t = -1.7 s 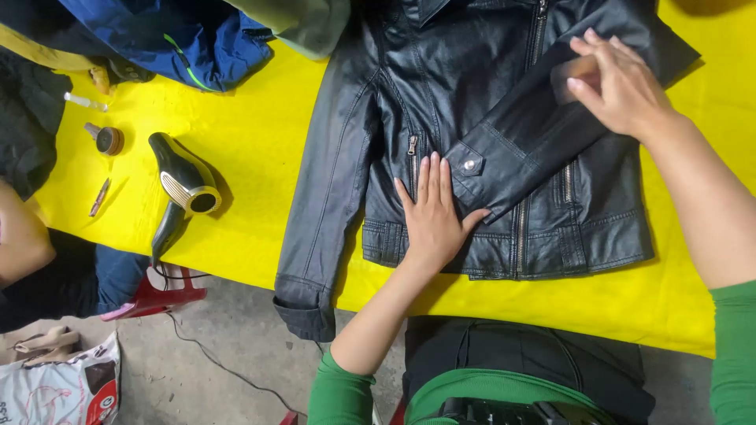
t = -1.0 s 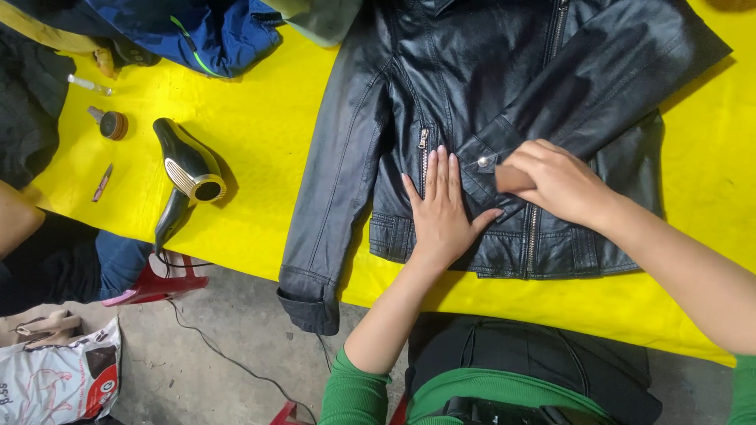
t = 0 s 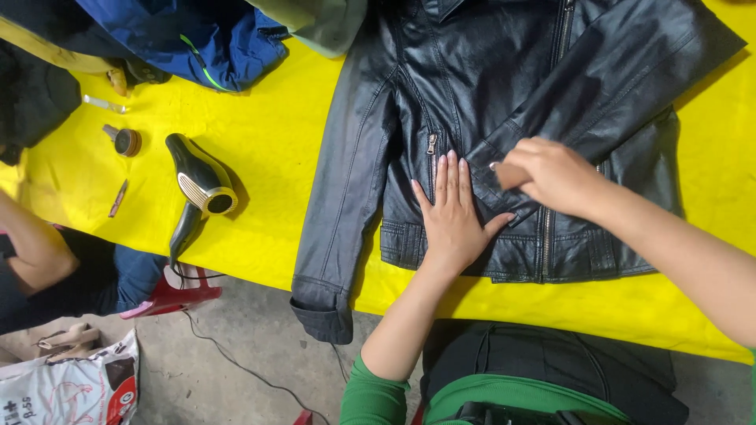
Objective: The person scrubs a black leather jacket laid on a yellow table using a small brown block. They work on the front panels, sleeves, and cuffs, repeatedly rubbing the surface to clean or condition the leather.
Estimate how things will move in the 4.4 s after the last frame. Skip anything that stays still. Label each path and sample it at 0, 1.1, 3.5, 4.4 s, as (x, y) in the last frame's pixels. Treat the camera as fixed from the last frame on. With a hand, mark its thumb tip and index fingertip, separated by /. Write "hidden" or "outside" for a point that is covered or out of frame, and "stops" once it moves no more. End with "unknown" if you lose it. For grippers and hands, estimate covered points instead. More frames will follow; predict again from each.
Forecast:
small brown sponge block: (512, 175) outside (703, 89) (504, 144)
left hand: (515, 217)/(463, 161) (509, 214)/(464, 160) (496, 201)/(468, 159) (516, 208)/(492, 158)
right hand: (524, 185)/(509, 170) outside (645, 125)/(647, 87) (498, 155)/(494, 142)

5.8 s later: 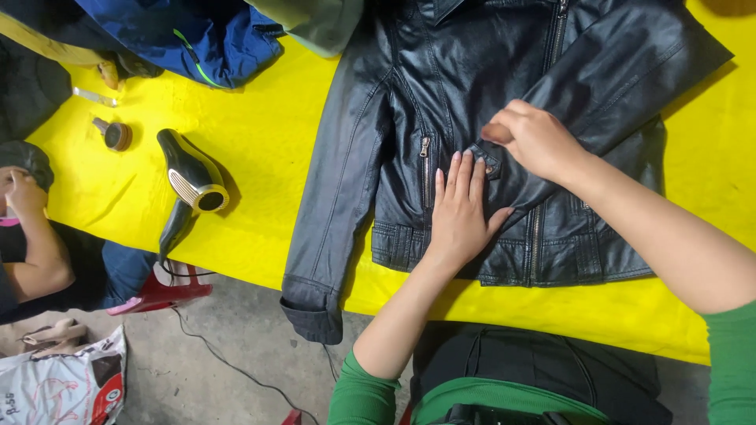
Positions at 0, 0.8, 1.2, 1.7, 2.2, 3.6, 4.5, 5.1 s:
small brown sponge block: (497, 132) (544, 136) (527, 151) (563, 168) (505, 133) (523, 210) (551, 206) (574, 199)
left hand: (510, 206)/(483, 159) (519, 198)/(490, 148) (530, 193)/(485, 140) (532, 196)/(485, 138) (527, 191)/(487, 139) (501, 223)/(461, 185) (471, 183)/(478, 173) (480, 179)/(479, 172)
right hand: (499, 139)/(491, 134) (536, 155)/(538, 126) (519, 167)/(523, 150) (551, 184)/(558, 163) (500, 147)/(503, 132) (536, 213)/(520, 203) (540, 219)/(547, 191) (560, 208)/(572, 187)

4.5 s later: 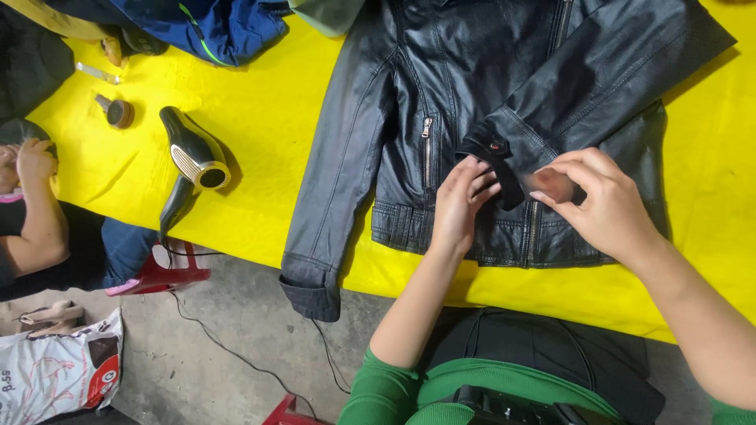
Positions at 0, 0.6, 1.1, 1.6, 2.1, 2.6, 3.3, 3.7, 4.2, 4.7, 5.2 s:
small brown sponge block: (550, 185) (574, 178) (479, 153) (496, 163) (506, 196) (483, 171) (490, 142) (548, 163) (525, 144) (517, 172) (515, 174)
left hand: (472, 163)/(479, 155) (482, 161)/(481, 154) (446, 159)/(477, 148) (428, 160)/(471, 138) (431, 164)/(470, 141) (429, 159)/(473, 136) (434, 160)/(473, 138) (439, 163)/(476, 142) (492, 160)/(484, 143) stops
right hand: (540, 198)/(547, 171) (560, 187)/(572, 166) (472, 162)/(475, 148) (493, 175)/(493, 166) (506, 199)/(509, 198) (482, 176)/(482, 176) (487, 153)/(485, 141) (537, 173)/(539, 158) (508, 153)/(523, 135) (506, 163)/(519, 168) (505, 168)/(517, 166)

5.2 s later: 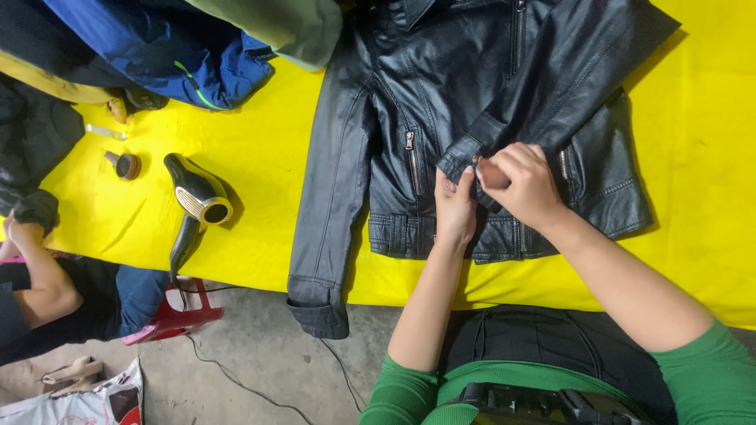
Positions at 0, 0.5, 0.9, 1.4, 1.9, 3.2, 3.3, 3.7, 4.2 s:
small brown sponge block: (493, 175) (500, 165) (448, 146) (517, 209) (474, 180) (554, 157) (524, 167) (510, 174) (547, 84)
left hand: (467, 163)/(459, 154) (468, 168)/(458, 153) (411, 173)/(448, 143) (407, 177)/(452, 147) (408, 176)/(447, 147) (477, 173)/(459, 148) (484, 181)/(455, 149) (482, 189)/(450, 154) (483, 187)/(445, 155)
right hand: (483, 170)/(493, 166) (493, 162)/(502, 159) (441, 156)/(445, 144) (516, 211)/(509, 208) (473, 187)/(472, 183) (533, 171)/(538, 152) (510, 177)/(515, 159) (507, 174)/(508, 159) (525, 113)/(537, 95)

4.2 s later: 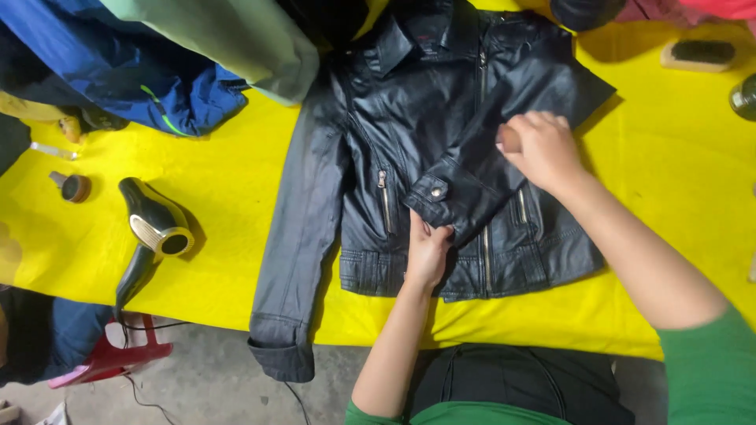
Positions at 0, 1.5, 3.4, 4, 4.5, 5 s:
small brown sponge block: (509, 138) (498, 128) outside outside outside (662, 118)
left hand: (452, 227)/(417, 194) (468, 233)/(429, 195) stops
right hand: (490, 162)/(501, 147) (482, 139)/(499, 127) outside outside (746, 95)/outside unknown

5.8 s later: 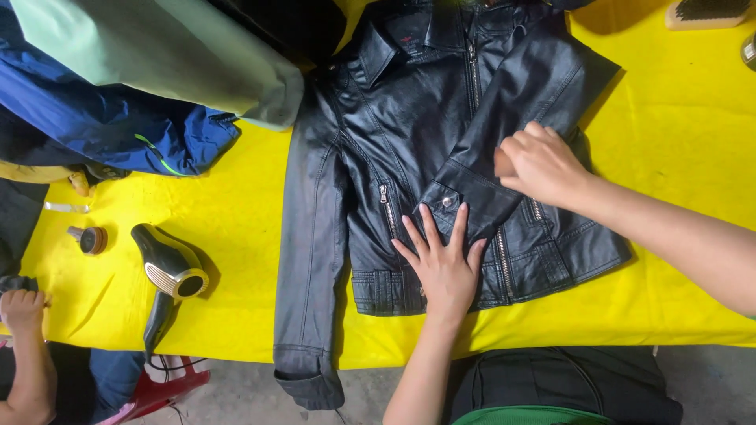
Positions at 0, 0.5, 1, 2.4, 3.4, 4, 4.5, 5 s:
small brown sponge block: (504, 163) (525, 145) (513, 151) (621, 234) (745, 233) (598, 197) (635, 209) (606, 171)
black leather jacket: (451, 158) (451, 158) (451, 158) (453, 166) (468, 172) (468, 172) (462, 163) (448, 167)
left hand: (484, 240)/(463, 205) (483, 240)/(462, 204) (483, 238)/(462, 204) (453, 216)/(412, 186) (636, 327)/(666, 305) (611, 292)/(611, 261) (566, 292)/(568, 284) (387, 319)/(370, 278)
right hand: (504, 177)/(509, 153) (522, 157)/(529, 142) (515, 158)/(519, 140) (601, 245)/(625, 227) (729, 229)/(748, 211) (611, 212)/(601, 188) (620, 225)/(633, 206) (534, 209)/(545, 177)

